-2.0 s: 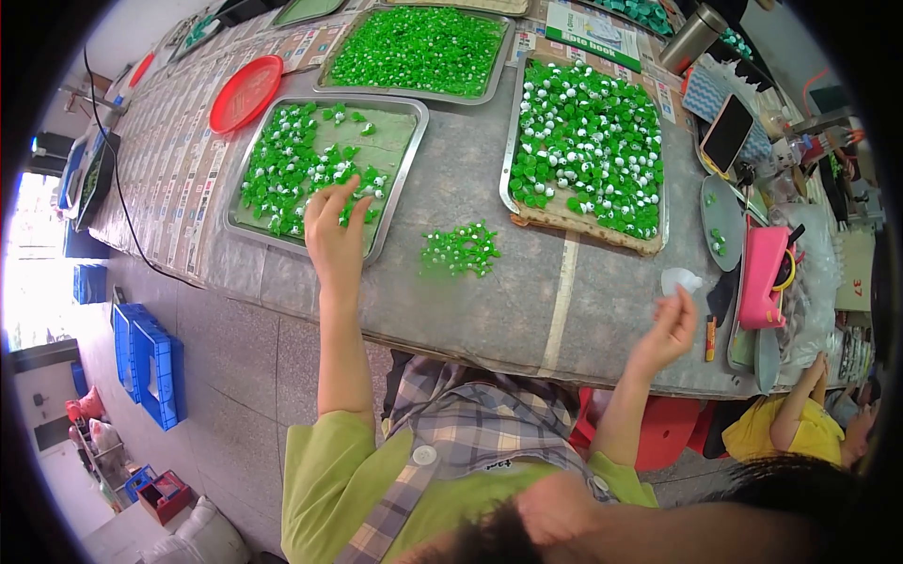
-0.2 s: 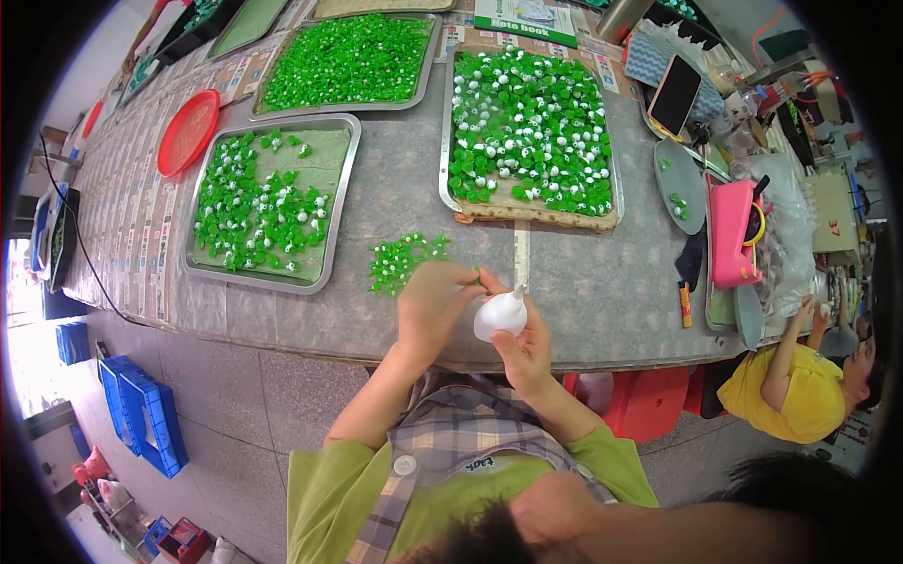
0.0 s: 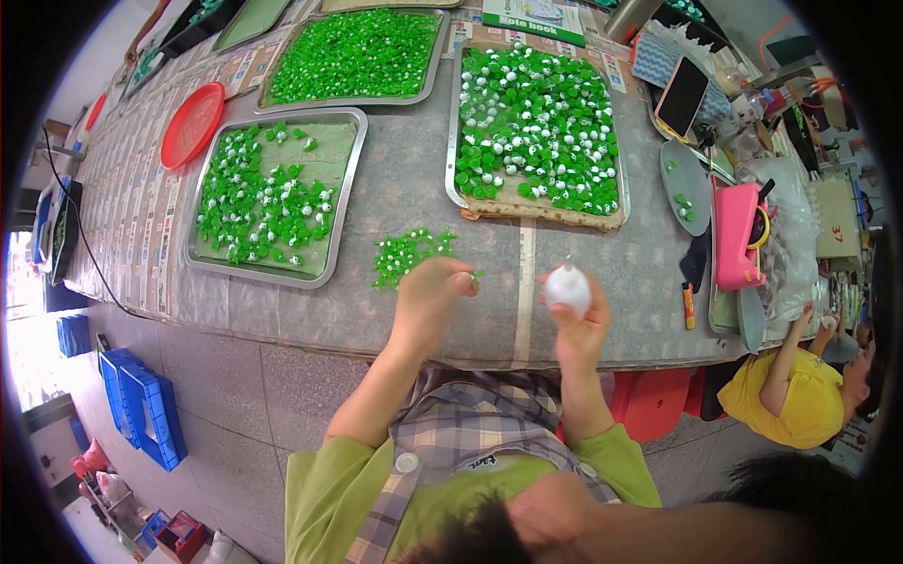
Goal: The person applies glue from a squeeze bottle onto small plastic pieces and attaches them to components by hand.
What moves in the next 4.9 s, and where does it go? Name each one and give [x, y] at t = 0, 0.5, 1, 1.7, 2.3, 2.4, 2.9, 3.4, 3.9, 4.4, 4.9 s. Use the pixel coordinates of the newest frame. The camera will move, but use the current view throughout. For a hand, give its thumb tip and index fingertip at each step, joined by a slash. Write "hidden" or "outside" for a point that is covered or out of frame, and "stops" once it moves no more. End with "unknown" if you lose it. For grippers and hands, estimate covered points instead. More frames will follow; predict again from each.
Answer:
translucent white glue squeeze bottle: [567, 290] [588, 307] [571, 309] [579, 304] [584, 303] [581, 306] [574, 305] [658, 253] stops
white and green round plastic component: hidden hidden hidden hidden hidden hidden hidden hidden [510, 177] [513, 261] [502, 283]
left hand: [465, 278]/[466, 271] [469, 275]/[471, 278] [470, 275]/[473, 281] [467, 274]/[467, 290] [467, 279]/[469, 277] [467, 279]/[470, 274] [467, 280]/[470, 275] [449, 271]/[450, 263] [445, 266]/[449, 267] [460, 274]/[462, 270] [476, 281]/[474, 278]
right hand: [555, 306]/[565, 272] [583, 323]/[602, 290] [566, 320]/[586, 292] [580, 313]/[595, 290] [595, 319]/[597, 292] [593, 319]/[592, 293] [583, 317]/[587, 293] [650, 251]/[661, 237] [525, 190]/[524, 179] [515, 265]/[514, 246] [504, 292]/[504, 270]

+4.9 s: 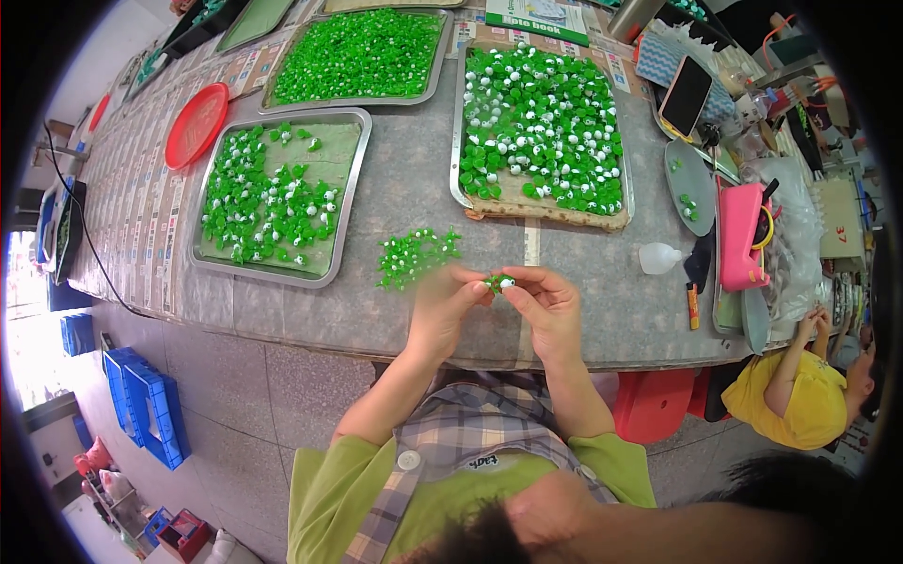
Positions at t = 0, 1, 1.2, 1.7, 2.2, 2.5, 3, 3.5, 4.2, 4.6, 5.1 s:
translucent white glue squeeze bottle: [657, 258] [657, 258] [657, 258] [657, 258] [657, 258] [657, 258] [657, 258] [657, 257] [514, 289] [505, 302] [569, 289]
small green plastic piece: [492, 283] [497, 294] [496, 295] [501, 302] [505, 300] [499, 297] hidden hidden hidden hidden hidden
white and green round plastic component: [506, 283] [505, 297] [505, 297] [507, 303] [510, 301] [504, 298] hidden hidden hidden hidden hidden
left hand: [480, 281]/[479, 278] [493, 300]/[488, 296] [492, 302]/[487, 294] [496, 312]/[497, 295] [498, 311]/[501, 294] [491, 305]/[492, 292] [350, 217]/[344, 206] [447, 235]/[450, 229] [478, 277]/[482, 268] [477, 284]/[475, 270] [463, 272]/[472, 261]
right hand: [509, 292]/[509, 270] [514, 304]/[512, 288] [514, 303]/[512, 289] [517, 304]/[512, 290] [522, 300]/[514, 292] [512, 298]/[505, 287] [672, 269]/[692, 265] [649, 253]/[659, 250] [512, 300]/[514, 260] [498, 316]/[500, 271] [555, 308]/[567, 272]

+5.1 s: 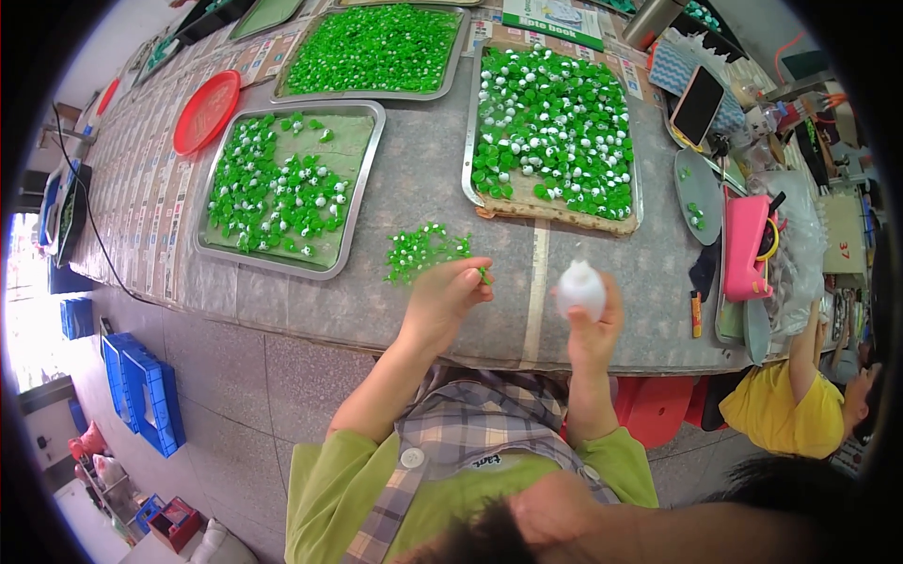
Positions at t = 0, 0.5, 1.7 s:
translucent white glue squeeze bottle: [580, 290] [597, 302] [586, 305]
left hand: [473, 269]/[482, 259] [475, 273]/[479, 278] [474, 270]/[476, 286]
right hand: [564, 310]/[576, 274] [589, 320]/[609, 288] [588, 314]/[601, 290]

